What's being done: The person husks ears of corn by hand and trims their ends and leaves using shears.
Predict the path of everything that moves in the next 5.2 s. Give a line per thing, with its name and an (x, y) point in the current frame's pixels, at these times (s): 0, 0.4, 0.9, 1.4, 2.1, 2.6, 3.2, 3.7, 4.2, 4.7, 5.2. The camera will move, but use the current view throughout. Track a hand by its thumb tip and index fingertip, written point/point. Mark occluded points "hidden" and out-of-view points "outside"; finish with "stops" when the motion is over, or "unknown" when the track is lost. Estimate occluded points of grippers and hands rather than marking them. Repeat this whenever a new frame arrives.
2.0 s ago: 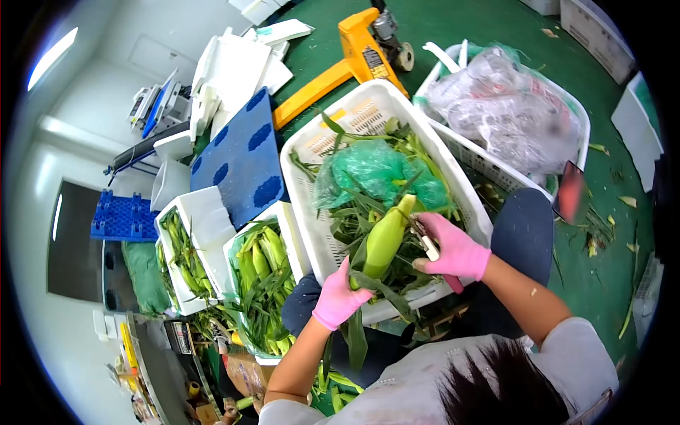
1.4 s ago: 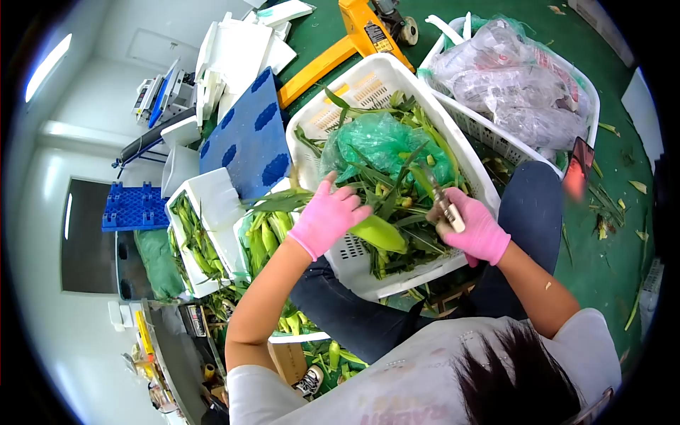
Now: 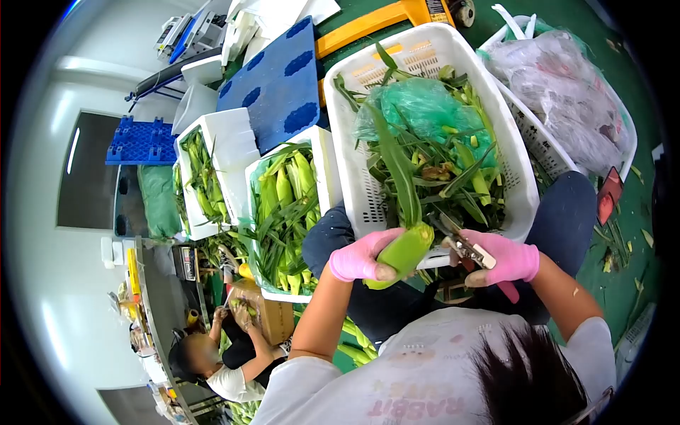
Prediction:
pruning shears with pink handles: (472, 252) (475, 222) (477, 229) (510, 210) (506, 201) (500, 211) (477, 228) (477, 217) (461, 278) (451, 286) (457, 271)
green ear of corn: (402, 253) (415, 241) (434, 248) (460, 223) (451, 214) (451, 210) (440, 207) (362, 219) hidden hidden hidden
left hand: (390, 279)/(420, 249) (416, 273)/(425, 240) (431, 271)/(439, 235) (445, 238)/(437, 197) (436, 211)/(434, 205) (433, 195)/(448, 187) (431, 195)/(424, 180) (351, 219)/(344, 199) (330, 350)/(319, 344) (288, 269)/(282, 265) (264, 272)/(283, 264)
right hand: (468, 282)/(449, 249) (460, 249)/(458, 241) (465, 242)/(466, 219) (489, 216)/(480, 207) (479, 214)/(476, 200) (485, 209)/(476, 200) (478, 248)/(487, 202) (462, 235)/(469, 202) (448, 289)/(451, 284) (452, 298)/(442, 281) (460, 289)/(443, 269)

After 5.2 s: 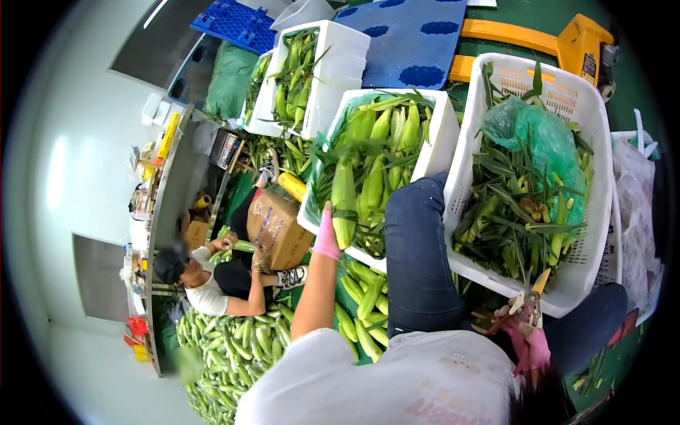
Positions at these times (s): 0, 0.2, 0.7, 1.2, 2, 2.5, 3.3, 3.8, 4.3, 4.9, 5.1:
pruning shears with pink handles: (528, 309) (531, 299) (551, 294) (567, 273) (542, 269) (539, 251) (518, 308) (526, 286) (524, 286) (584, 261) (577, 259)
green ear of corn: (343, 202) (365, 197) (542, 199) (536, 247) (513, 226) (517, 209) (334, 318) hidden hidden hidden hidden
green ear of corn: hidden hidden hidden hidden hidden hidden (352, 209) (362, 193) (513, 188) (611, 245) (596, 240)
left hand: (330, 201)/(350, 203) (335, 205)/(370, 179) (546, 221)/(540, 197) (533, 267)/(538, 238) (492, 209)/(502, 208) (492, 204)/(502, 192) (317, 316)/(328, 320) (375, 198)/(361, 192) (489, 182)/(477, 151) (542, 251)/(568, 213) (530, 242)/(556, 201)
right hand: (526, 327)/(514, 300) (526, 325)/(515, 291) (533, 310)/(560, 276) (554, 292)/(566, 248) (524, 278)/(562, 246) (532, 260)/(547, 242) (512, 345)/(502, 310) (516, 320)/(511, 281) (502, 314)/(518, 261) (572, 283)/(580, 247) (567, 278)/(571, 263)

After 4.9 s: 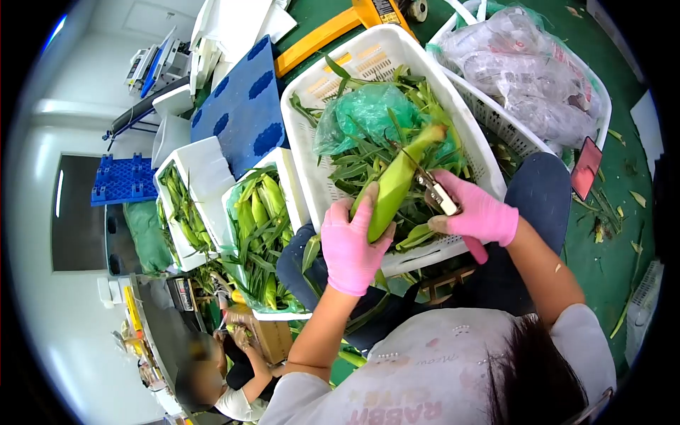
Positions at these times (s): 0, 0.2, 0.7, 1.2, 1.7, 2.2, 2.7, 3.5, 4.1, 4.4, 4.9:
pruning shears with pink handles: (438, 195) (431, 199) (405, 245) (414, 248) (394, 236) (392, 254) (370, 251) (425, 166) (447, 299) (447, 299) (462, 251)
green ear of corn: (391, 189) (370, 202) (356, 206) (284, 215) (303, 233) (271, 275) (308, 280) (298, 372) hidden hidden hidden
slender green ear of corn: hidden hidden hidden hidden hidden hidden hidden hidden hidden (251, 293) (402, 213)
left hand: (385, 226)/(369, 185) (369, 229)/(356, 183) (375, 216)/(349, 191) (290, 211)/(284, 195) (292, 235)/(303, 217) (285, 238)/(293, 240) (300, 261)/(323, 235) (308, 352)/(305, 352) (284, 250)/(282, 245) (249, 258)/(252, 253) (409, 207)/(395, 183)
right hand: (434, 226)/(428, 185) (431, 224)/(429, 207) (396, 275)/(389, 232) (402, 275)/(398, 251) (386, 254)/(379, 227) (435, 264)/(394, 281) (358, 272)/(352, 248) (417, 177)/(421, 158) (447, 311)/(430, 314) (450, 325)/(428, 311) (447, 285)/(448, 232)

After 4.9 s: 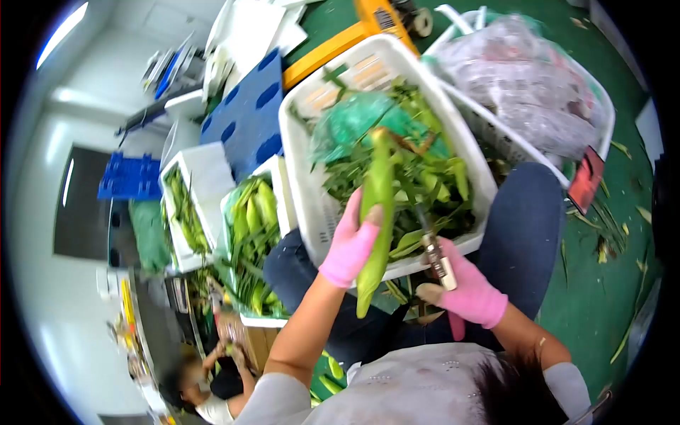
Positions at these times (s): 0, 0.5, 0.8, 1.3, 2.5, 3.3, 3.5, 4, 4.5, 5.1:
pruning shears with pink handles: (437, 260) (402, 238) (386, 239) (378, 262) (398, 266) (385, 266) (377, 272) (354, 311) (349, 214) (388, 310)
slender green ear of corn: (375, 218) (342, 235) (330, 237) (333, 263) (375, 245) (287, 227) (300, 230) (299, 273) (255, 341) (283, 383)
left hand: (380, 211)/(371, 188) (350, 253)/(331, 215) (334, 261)/(317, 224) (325, 279)/(347, 247) (366, 275)/(375, 238) (266, 225)/(276, 207) (265, 242)/(273, 231) (282, 236)/(300, 232) (238, 331)/(259, 304) (257, 308)/(251, 307)
right hand: (417, 296)/(423, 241) (389, 268)/(399, 209) (379, 264)/(383, 242) (369, 299)/(362, 273) (379, 283)/(385, 275) (373, 289)/(372, 279) (359, 295)/(362, 269) (358, 345)/(347, 331) (348, 196)/(338, 213) (380, 322)/(383, 305)

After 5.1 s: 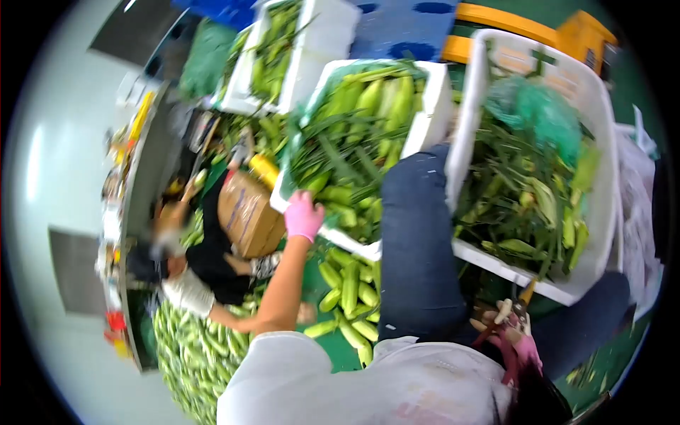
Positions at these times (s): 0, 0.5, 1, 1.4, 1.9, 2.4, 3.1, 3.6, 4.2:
pruning shears with pink handles: (510, 317) (528, 319) (573, 321) (579, 290) (581, 298) (590, 291) (551, 271) (601, 223) (512, 320)
plump green ear of corn: hidden (308, 198) (581, 240) (580, 266) (570, 284) (588, 265) (574, 234) (470, 297) (323, 320)
left hand: (318, 203)/(309, 197) (290, 199)/(295, 207) (551, 201)/(545, 216) (552, 276)/(550, 240) (541, 267)/(531, 281) (556, 243)/(550, 228) (504, 193)/(529, 186) (456, 243)/(505, 244) (306, 253)/(310, 254)
right hand: (504, 326)/(497, 305) (520, 326)/(510, 334) (556, 346)/(564, 292) (564, 316)/(580, 260) (566, 327)/(565, 301) (575, 311)/(575, 297) (535, 287)/(550, 259) (612, 228)/(589, 215) (502, 324)/(494, 299)

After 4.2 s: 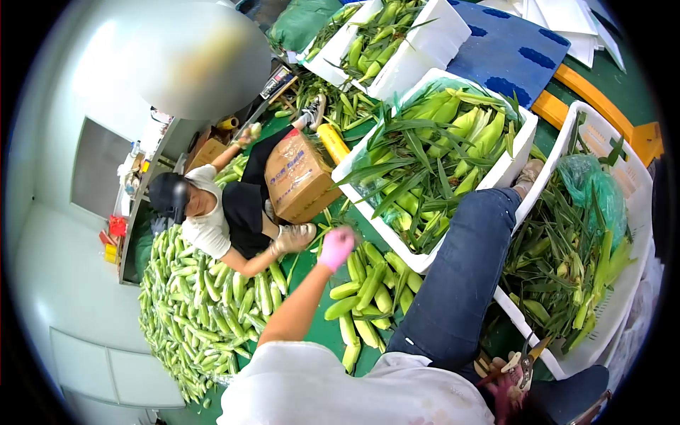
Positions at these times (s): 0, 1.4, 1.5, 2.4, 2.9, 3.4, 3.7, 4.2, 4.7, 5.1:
pruning shears with pink handles: (515, 372) (571, 355) (578, 356) (576, 344) (541, 364) (551, 372) (605, 353) (556, 347) (529, 354) (504, 366)
pale green ear of corn: hidden (597, 308) (601, 308) (590, 331) (627, 305) (585, 300) (558, 294) (558, 309) (388, 265) (369, 313)
left hand: (352, 238)/(355, 240) (574, 335)/(581, 289) (565, 338)/(583, 284) (578, 342)/(577, 313) (607, 261)/(604, 248) (575, 239)/(595, 260) (546, 235)/(572, 260) (556, 302)/(558, 282) (388, 255)/(398, 242) (365, 198)/(375, 203)
right hand: (508, 372)/(507, 348) (548, 377)/(578, 331) (558, 376)/(585, 333) (561, 359)/(564, 344) (529, 375)/(533, 349) (529, 400)/(526, 373) (604, 344)/(588, 329) (538, 350)/(546, 332) (528, 362)/(523, 343) (496, 358)/(492, 343)

